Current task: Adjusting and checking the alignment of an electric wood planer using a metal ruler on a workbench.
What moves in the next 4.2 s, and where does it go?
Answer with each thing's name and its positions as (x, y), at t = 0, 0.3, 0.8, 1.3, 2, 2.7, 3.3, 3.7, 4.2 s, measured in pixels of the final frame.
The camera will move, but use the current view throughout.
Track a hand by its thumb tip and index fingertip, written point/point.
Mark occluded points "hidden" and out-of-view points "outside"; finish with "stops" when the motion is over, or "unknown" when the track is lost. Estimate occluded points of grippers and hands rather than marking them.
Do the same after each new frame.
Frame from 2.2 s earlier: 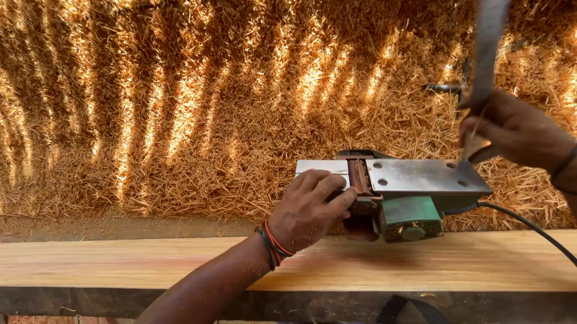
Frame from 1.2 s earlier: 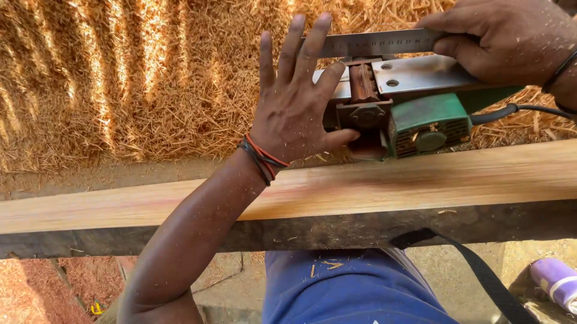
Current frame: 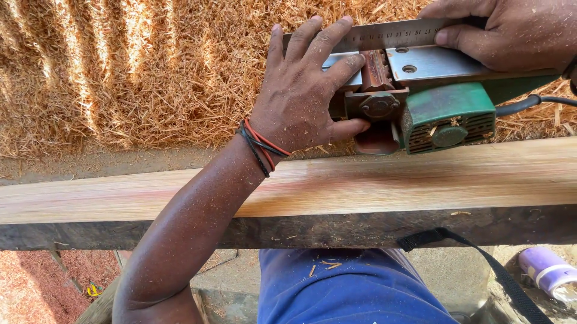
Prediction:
left hand: (358, 127)/(361, 58) (357, 127)/(360, 58) (357, 128)/(360, 58) (357, 127)/(362, 60) (357, 123)/(370, 72) (358, 124)/(369, 68) stops

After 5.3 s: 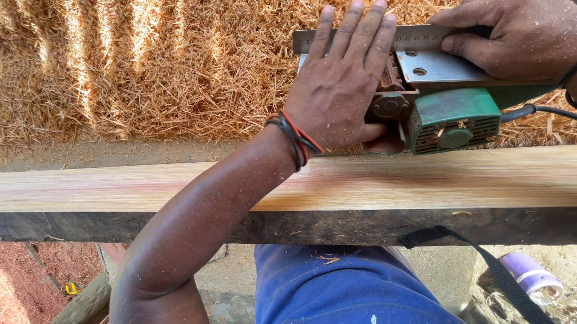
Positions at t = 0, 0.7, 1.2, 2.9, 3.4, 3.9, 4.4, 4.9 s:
steel try square ruler: (418, 38) (417, 36) (417, 34) (418, 33) (420, 32) (423, 30) (428, 25) (431, 50)
left hand: (387, 125)/(387, 12) (379, 119)/(383, 17) (379, 114)/(384, 16) (382, 116)/(385, 17) (383, 118)/(388, 8) (384, 120)/(372, 11) (388, 121)/(383, 9) (381, 120)/(386, 31)

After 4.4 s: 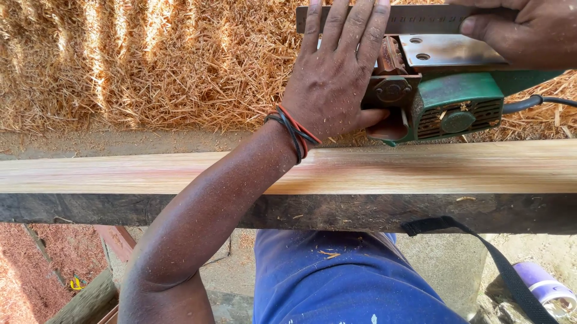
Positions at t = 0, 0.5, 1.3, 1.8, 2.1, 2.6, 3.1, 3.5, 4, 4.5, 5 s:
steel try square ruler: (426, 19) (428, 42) stops
left hand: (386, 112)/outside (379, 112)/(381, 20) stops
right hand: (465, 31)/(450, 17) (465, 50)/(450, 40) (464, 50)/(449, 40) (463, 49)/(446, 40) (464, 48)/(448, 40) stops

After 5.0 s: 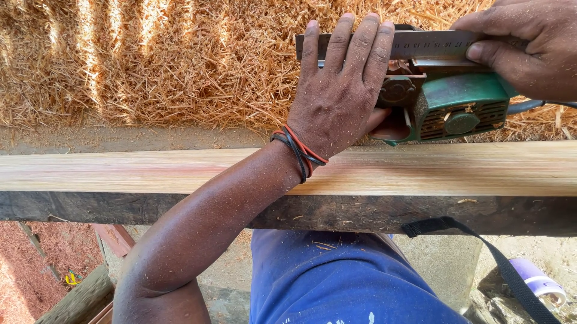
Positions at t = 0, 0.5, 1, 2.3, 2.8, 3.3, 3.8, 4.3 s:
green electric planer: (438, 84) (436, 83) (435, 83) (433, 84) (439, 87) (452, 72) (450, 61) (447, 59)
steel try square ruler: (434, 44) (432, 44) (432, 44) (430, 44) (453, 26) outside stops
left hand: (379, 112)/(384, 22) (379, 111)/(383, 22) (378, 110)/(383, 23) (377, 107)/(384, 25) (384, 118)/(387, 20) (376, 116)/(414, 53) (375, 104)/(411, 56) (375, 97)/(401, 59)
right hand: (471, 49)/(456, 38) (470, 50)/(454, 41) (467, 51)/(452, 39) (466, 54)/(452, 42) (484, 42)/(471, 21) outside outside outside

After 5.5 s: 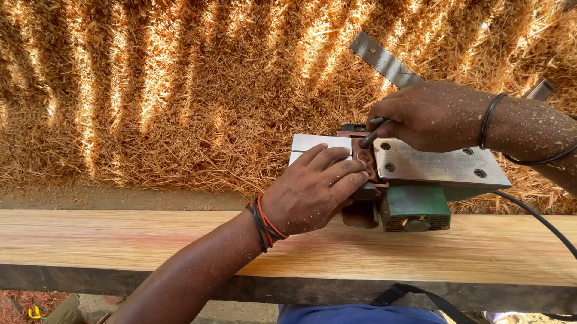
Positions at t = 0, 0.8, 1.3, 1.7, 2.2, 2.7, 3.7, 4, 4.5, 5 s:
T-handle socket wrench: (375, 133) (376, 134) (377, 134) (376, 134) (387, 157) (393, 166) (381, 162) (379, 164) (379, 163) (376, 136)
right hand: (378, 137)/(376, 129) (371, 114)/(369, 122) (373, 107)/(371, 119) (379, 128)/(379, 125) (401, 163)/(377, 156) (423, 176)/(381, 165) (390, 164)/(376, 153) (384, 159)/(379, 154) (385, 149)/(382, 154) (379, 147)/(378, 130)

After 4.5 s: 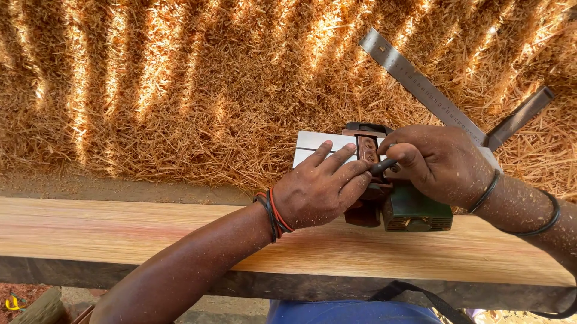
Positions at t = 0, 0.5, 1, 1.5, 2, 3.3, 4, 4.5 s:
steel try square ruler: (437, 104) (437, 104) (437, 104) (437, 104) (437, 104) (437, 104) (509, 84) (452, 141)
T-handle socket wrench: (386, 164) (383, 137) (381, 138) (380, 137) (380, 136) (467, 65) (483, 72) (483, 72)
left hand: (357, 191)/(365, 174) (356, 194)/(362, 175) (359, 201)/(363, 177) (359, 200)/(368, 177) (359, 194)/(372, 171) (360, 198)/(372, 175) (361, 207)/(361, 178) (360, 202)/(366, 174)
right hand: (394, 150)/(388, 155) (385, 148)/(384, 131) (392, 149)/(381, 137) (384, 123)/(378, 133) (378, 109)/(382, 129) (482, 39)/(491, 41) (475, 113)/(475, 102) (443, 136)/(440, 112)

